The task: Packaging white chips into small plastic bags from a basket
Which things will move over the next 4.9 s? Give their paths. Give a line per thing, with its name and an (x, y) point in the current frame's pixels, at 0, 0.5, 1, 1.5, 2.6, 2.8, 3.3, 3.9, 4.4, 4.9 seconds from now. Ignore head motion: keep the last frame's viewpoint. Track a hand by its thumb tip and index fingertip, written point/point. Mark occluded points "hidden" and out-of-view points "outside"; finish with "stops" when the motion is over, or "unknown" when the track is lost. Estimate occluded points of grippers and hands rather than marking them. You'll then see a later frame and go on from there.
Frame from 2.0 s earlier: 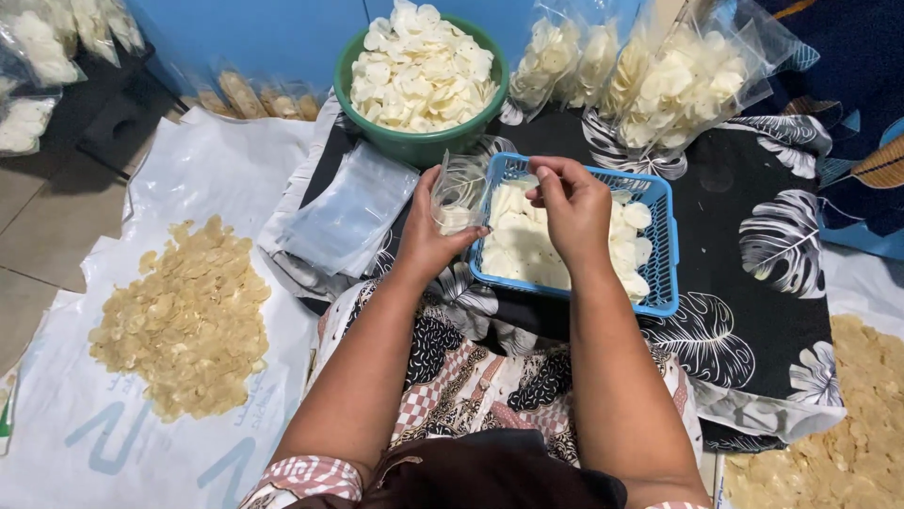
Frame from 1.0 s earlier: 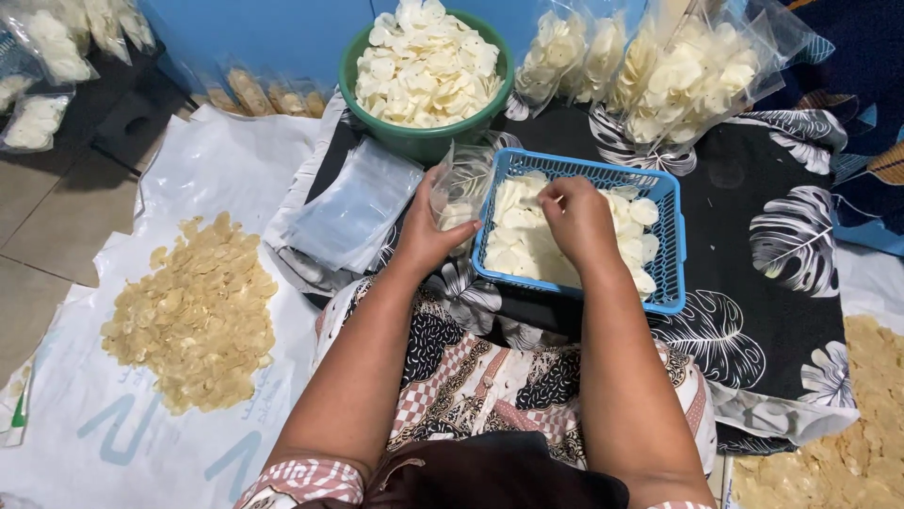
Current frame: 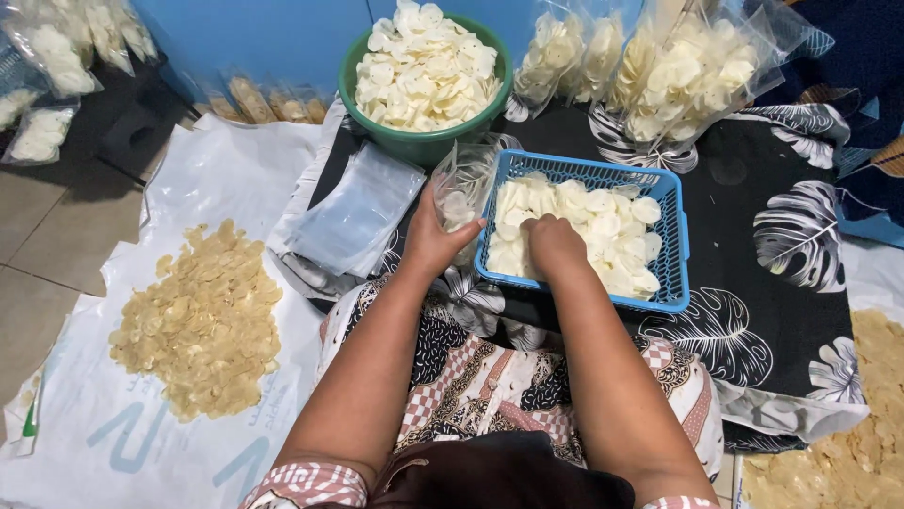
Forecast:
round white chip: hidden hidden hidden hidden (541, 168) (513, 160) hidden hidden hidden hidden
right hand: (533, 244)/(523, 228) (545, 234)/(540, 240) (544, 170)/(542, 158) (539, 195)/(529, 185) (559, 177)/(555, 171) (535, 168)/(527, 162) (538, 212)/(531, 207) (541, 208)/(541, 203) (523, 176)/(512, 156) (509, 263)/(511, 247)

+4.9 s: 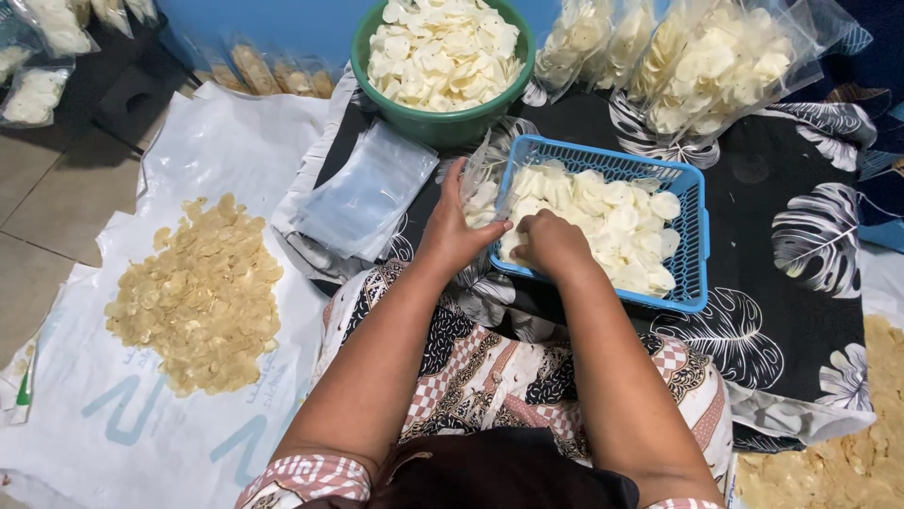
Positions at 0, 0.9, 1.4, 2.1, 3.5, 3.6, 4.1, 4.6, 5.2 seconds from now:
right hand: (520, 254)/(523, 237) (525, 164)/(522, 154) (526, 251)/(526, 216) (575, 172)/(571, 164) (528, 220)/(527, 216) (540, 203)/(540, 199) (556, 163)/(552, 150) (550, 236)/(548, 211) (578, 159)/(575, 155)

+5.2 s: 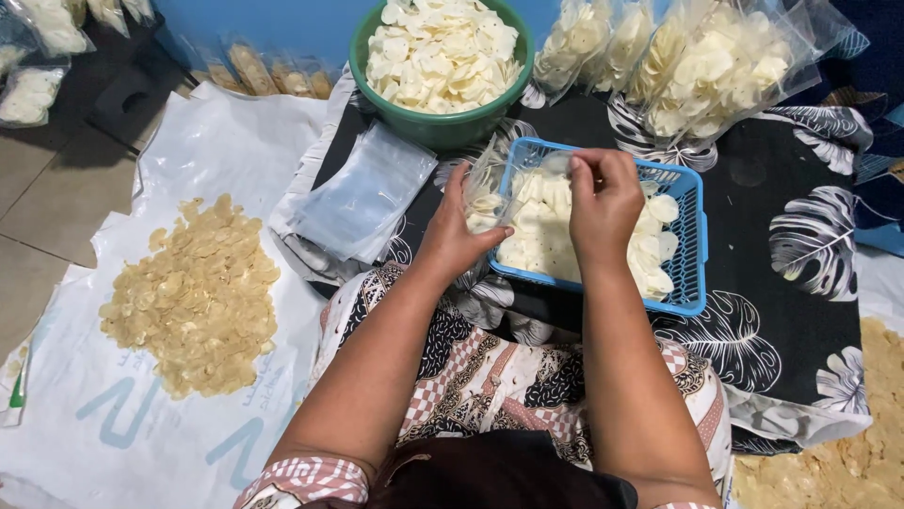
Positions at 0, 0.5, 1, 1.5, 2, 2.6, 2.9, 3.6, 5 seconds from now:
small clear plastic bag: (487, 182) (487, 182) (486, 184) (490, 183) (478, 167) (501, 143) (508, 134) (525, 151) (520, 149)
left hand: (507, 228)/(463, 161) (509, 231)/(465, 163) (509, 230)/(464, 163) (512, 227)/(467, 160) (502, 205)/(451, 146) (525, 173)/(473, 113) (530, 176)/(484, 111) (530, 193)/(503, 114) (534, 192)/(497, 131)
right hand: (577, 162)/(575, 158) (569, 197)/(565, 196) (589, 226)/(579, 219) (547, 177)/(544, 147) (632, 247)/(654, 230) (594, 233)/(591, 212) (670, 207)/(667, 200) (603, 208)/(612, 193) (602, 217)/(595, 199)

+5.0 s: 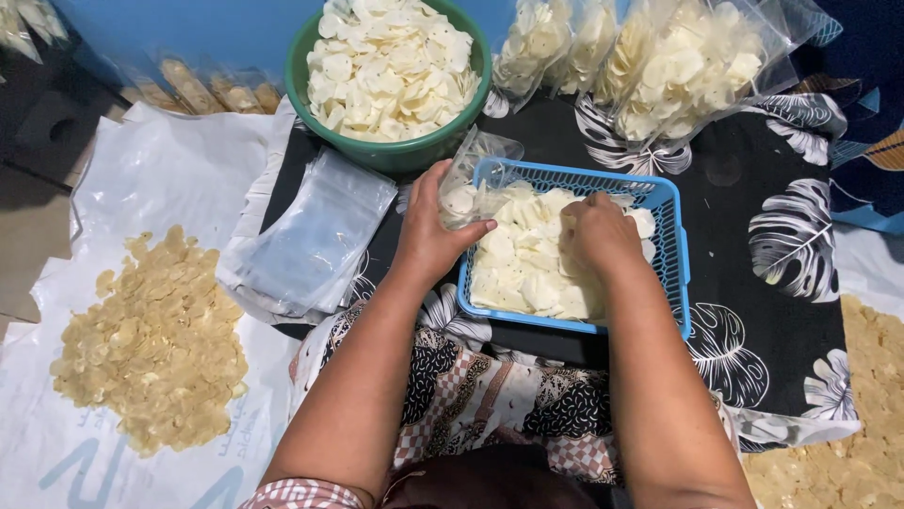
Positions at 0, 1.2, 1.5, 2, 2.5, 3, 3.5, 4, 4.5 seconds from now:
small clear plastic bag: (476, 181) (482, 191) (480, 189) (482, 187) (485, 190) (485, 189) (484, 188) (488, 193) (441, 170)
left hand: (495, 228)/(450, 163) (493, 239)/(456, 173) (494, 239)/(455, 174) (493, 240)/(456, 173) (495, 245)/(460, 175) (495, 243)/(458, 173) (496, 239)/(457, 170) (496, 247)/(462, 174) (473, 208)/(414, 155)
right hand: (572, 236)/(564, 216) (555, 243)/(543, 223) (551, 235)/(548, 231) (554, 222)/(549, 216) (595, 168)/(596, 149) (565, 199)/(555, 193) (554, 268)/(549, 266) (581, 170)/(582, 159) (571, 231)/(564, 212)

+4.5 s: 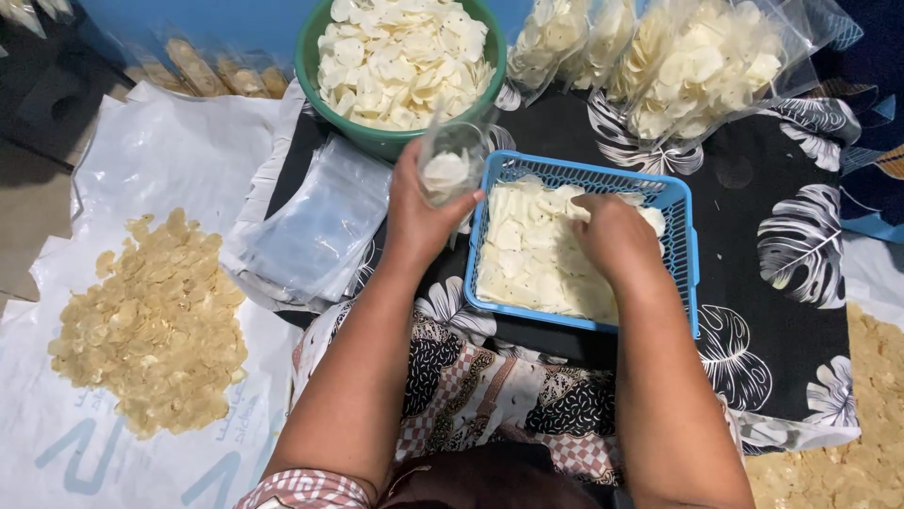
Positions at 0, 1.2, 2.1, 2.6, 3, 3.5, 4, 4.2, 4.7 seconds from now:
small clear plastic bag: (451, 160) (479, 184) (481, 178) (490, 183) (477, 170) (491, 180) stops
left hand: (482, 199)/(424, 143) (500, 246)/(472, 150) (501, 233)/(458, 145) (505, 239)/(470, 150) (501, 217)/(451, 151) (505, 234)/(467, 153) stops
right hand: (579, 226)/(573, 207) (510, 213)/(513, 151) (561, 218)/(556, 217) (566, 170)/(562, 146) (584, 247)/(567, 250) (595, 196)/(588, 186) (586, 179)/(574, 167) (552, 241)/(539, 227) (588, 179)/(592, 169)

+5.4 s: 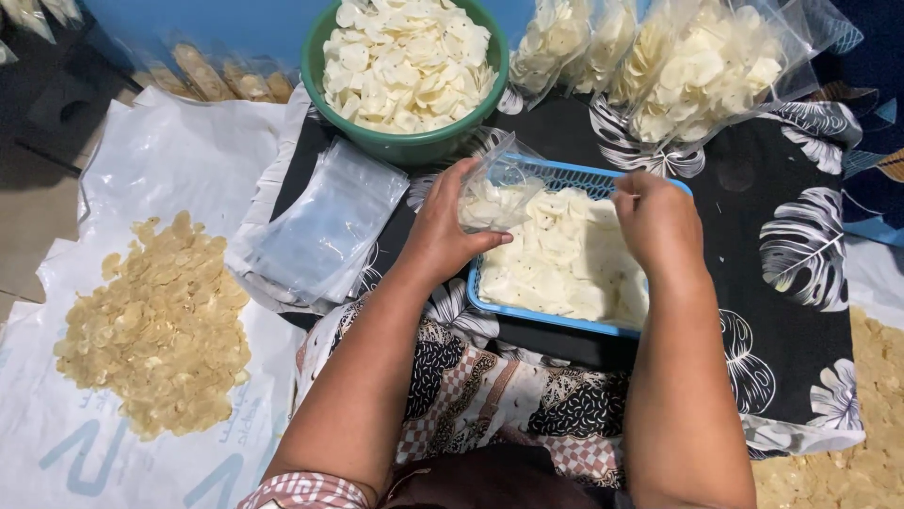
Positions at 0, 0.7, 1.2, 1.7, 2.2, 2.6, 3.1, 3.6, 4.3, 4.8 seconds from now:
small clear plastic bag: (499, 185) (494, 186) (495, 193) (439, 162) (475, 168) (507, 197) (504, 206) (488, 223) (490, 181) (500, 196)
left hand: (508, 242)/(476, 163) (508, 242)/(474, 162) (509, 246)/(477, 164) (482, 191)/(418, 129) (500, 219)/(425, 125) (509, 247)/(470, 148) (507, 253)/(481, 151) (505, 268)/(513, 170) (510, 232)/(462, 160) (512, 247)/(481, 173)
right hand: (618, 198)/(615, 185) (605, 200)/(604, 193) (552, 187)/(535, 157) (605, 229)/(597, 217) (592, 221)/(585, 205) (627, 174)/(629, 129) (541, 229)/(530, 203) (496, 290)/(489, 252) (603, 232)/(595, 222) (633, 173)/(624, 139)

